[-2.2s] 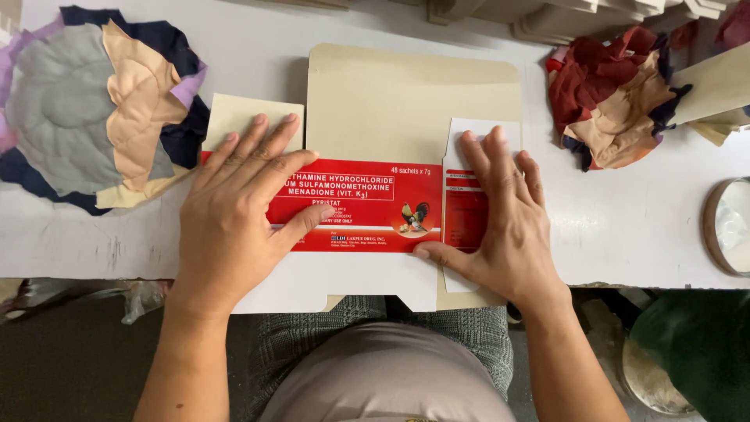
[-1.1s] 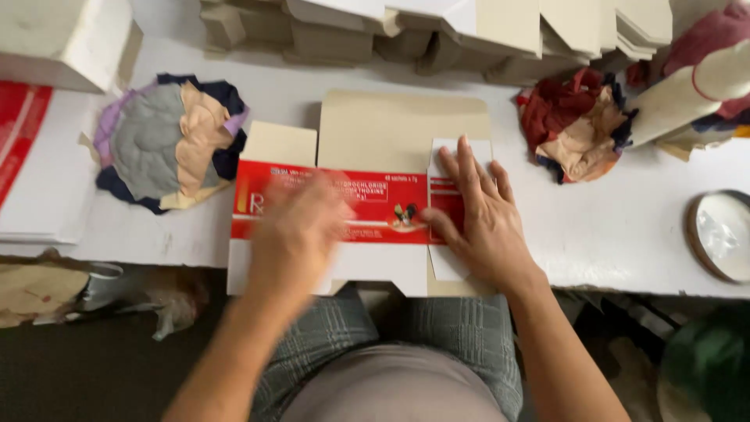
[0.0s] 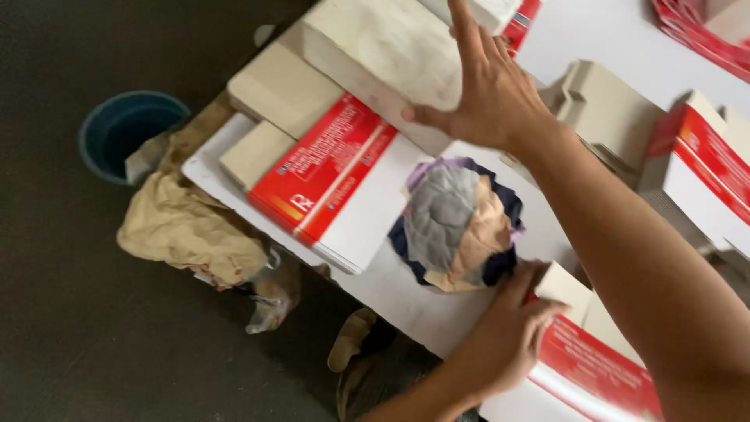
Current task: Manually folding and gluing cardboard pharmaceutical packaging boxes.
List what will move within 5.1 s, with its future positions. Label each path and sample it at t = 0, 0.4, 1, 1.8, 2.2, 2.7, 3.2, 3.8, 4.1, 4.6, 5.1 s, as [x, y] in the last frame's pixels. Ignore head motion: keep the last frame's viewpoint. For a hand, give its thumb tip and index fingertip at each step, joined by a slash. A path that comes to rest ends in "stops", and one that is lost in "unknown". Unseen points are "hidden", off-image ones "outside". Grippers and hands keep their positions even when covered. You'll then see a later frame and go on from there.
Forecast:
stack of folded red and white cartons: [592, 363] [567, 338] [565, 362] [605, 391] [583, 377] [553, 402] [515, 366] [345, 120] [338, 120] [344, 124] [351, 128]
off-white weight block: [387, 64] [387, 67] [395, 59] [726, 159] [711, 162] [711, 162] [711, 162] [711, 162] [711, 162] [711, 162] [655, 150]
left hand: [548, 321]/[562, 307] [544, 325]/[555, 313] [539, 322]/[559, 310] [520, 309]/[524, 261] [506, 308]/[497, 258] [461, 374]/[431, 316] [401, 396]/[390, 346] [250, 170]/[217, 175] [241, 164]/[215, 180] [256, 162]/[190, 162] [263, 164]/[203, 138]
right hand: [410, 123]/outside [377, 109]/outside [379, 105]/outside [694, 210]/outside outside outside/[690, 380] [629, 357]/[675, 300] [437, 29]/outside [414, 44]/outside [421, 52]/outside unknown

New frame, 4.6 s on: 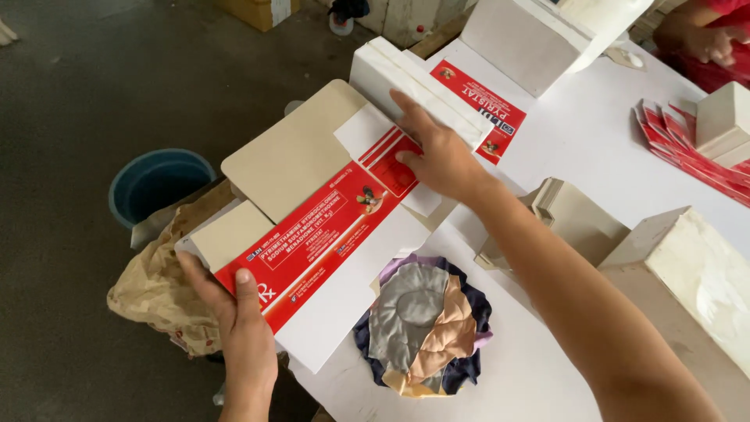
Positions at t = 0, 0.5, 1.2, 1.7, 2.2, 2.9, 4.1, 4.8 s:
stack of folded red and white cartons: [325, 229] [317, 248] [279, 274] [265, 279] [269, 262] [294, 240] [295, 232] [288, 229]
off-white weight block: [691, 299] [629, 279] [537, 249] [405, 165] [411, 157] [404, 151] [411, 154] [411, 154]
left hand: [236, 269]/[180, 259] [241, 272]/[193, 243] [204, 312]/[188, 253] [221, 309]/[188, 261] [241, 312]/[192, 260] [238, 296]/[193, 257] [237, 289]/[196, 251] [237, 283]/[198, 247]

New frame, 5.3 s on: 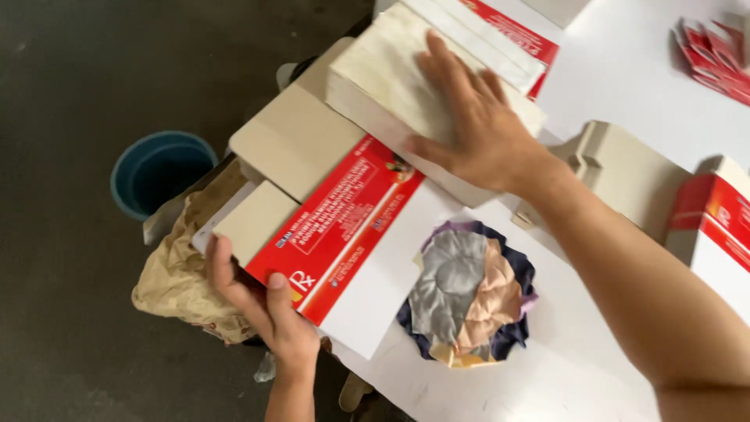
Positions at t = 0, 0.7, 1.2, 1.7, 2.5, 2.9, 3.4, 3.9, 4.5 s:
stack of folded red and white cartons: [340, 215] [582, 351] stops
off-white weight block: [428, 103] [426, 130] stops
right hand: [409, 148]/[434, 35] [626, 366]/[666, 332] outside outside outside outside outside outside outside

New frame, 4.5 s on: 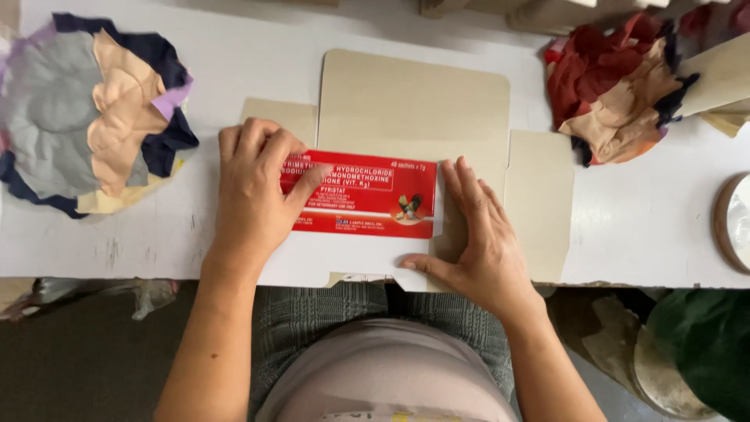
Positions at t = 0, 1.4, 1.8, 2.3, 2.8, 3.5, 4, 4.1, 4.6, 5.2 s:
flat red and white carton: [387, 185] [377, 189] [379, 195] [381, 191] [371, 192] [373, 193] [374, 195] [374, 192] [371, 193] [376, 187]
left hand: [328, 172]/[297, 155] [412, 171]/[396, 154] [416, 175]/[391, 159] [415, 179]/[396, 159] [411, 181]/[396, 159] [411, 180]/[393, 162] [411, 181]/[393, 164] [411, 181]/[393, 164] [409, 183]/[393, 166] [402, 177]/[395, 163]
right hand: [402, 274]/[461, 166] [701, 236]/[732, 235] [660, 210]/[707, 201] [444, 203]/[437, 174] [451, 198]/[434, 168] [452, 267]/[431, 243] [463, 258]/[441, 236] [459, 239]/[443, 208] [454, 224]/[433, 189] [551, 229]/[595, 190]

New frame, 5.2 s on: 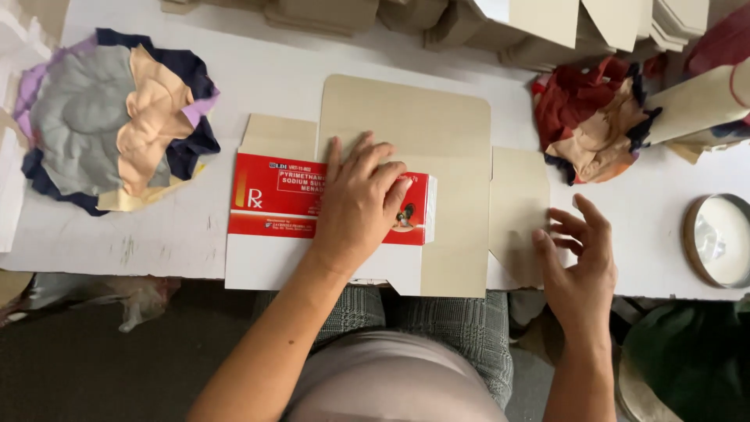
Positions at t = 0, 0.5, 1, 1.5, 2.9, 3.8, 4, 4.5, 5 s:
flat red and white carton: [381, 193] [372, 196] [368, 198] [366, 192] [368, 197] [237, 193] hidden hidden hidden
flat red and white carton: [539, 18] [539, 18] [539, 18] [539, 18] outside [386, 186] [391, 196] [389, 199] [395, 192]
left hand: [407, 183]/[400, 171] [405, 182]/[400, 175] [406, 180]/[402, 172] [423, 196]/[404, 170] [442, 267]/[438, 167] [265, 153]/[260, 108] [237, 117]/[252, 91] [335, 186]/[308, 157] [407, 182]/[402, 153]
right hand: [540, 236]/[579, 200] [501, 226]/[549, 173] [438, 217]/[456, 164] [396, 269]/[457, 161] [522, 12]/outside [412, 239]/[449, 160] [404, 254]/[452, 161] [404, 267]/[461, 156] [404, 265]/[465, 157]

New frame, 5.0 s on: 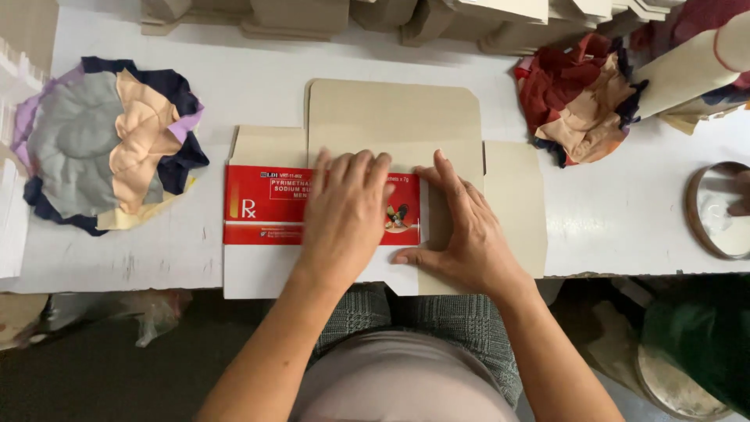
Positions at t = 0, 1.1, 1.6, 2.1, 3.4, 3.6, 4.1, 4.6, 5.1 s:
flat red and white carton: [375, 197] [363, 206] [366, 206] [367, 207] [368, 204] [366, 206] [353, 207] [350, 208] [352, 201]
left hand: [390, 185]/[382, 157] [394, 188]/[378, 174] [396, 186]/[379, 176] [388, 183]/[379, 176] [389, 187]/[376, 174] [388, 190]/[377, 176] [386, 188]/[377, 177] [390, 188]/[376, 179] [397, 185]/[378, 173]
right hand: [396, 269]/[442, 154] [442, 245]/[417, 208] [449, 276]/[421, 242] [529, 243]/[570, 203] [508, 287]/[556, 213] [516, 286]/[572, 216] [484, 271]/[608, 206] [428, 218]/[441, 164] [387, 270]/[438, 162]

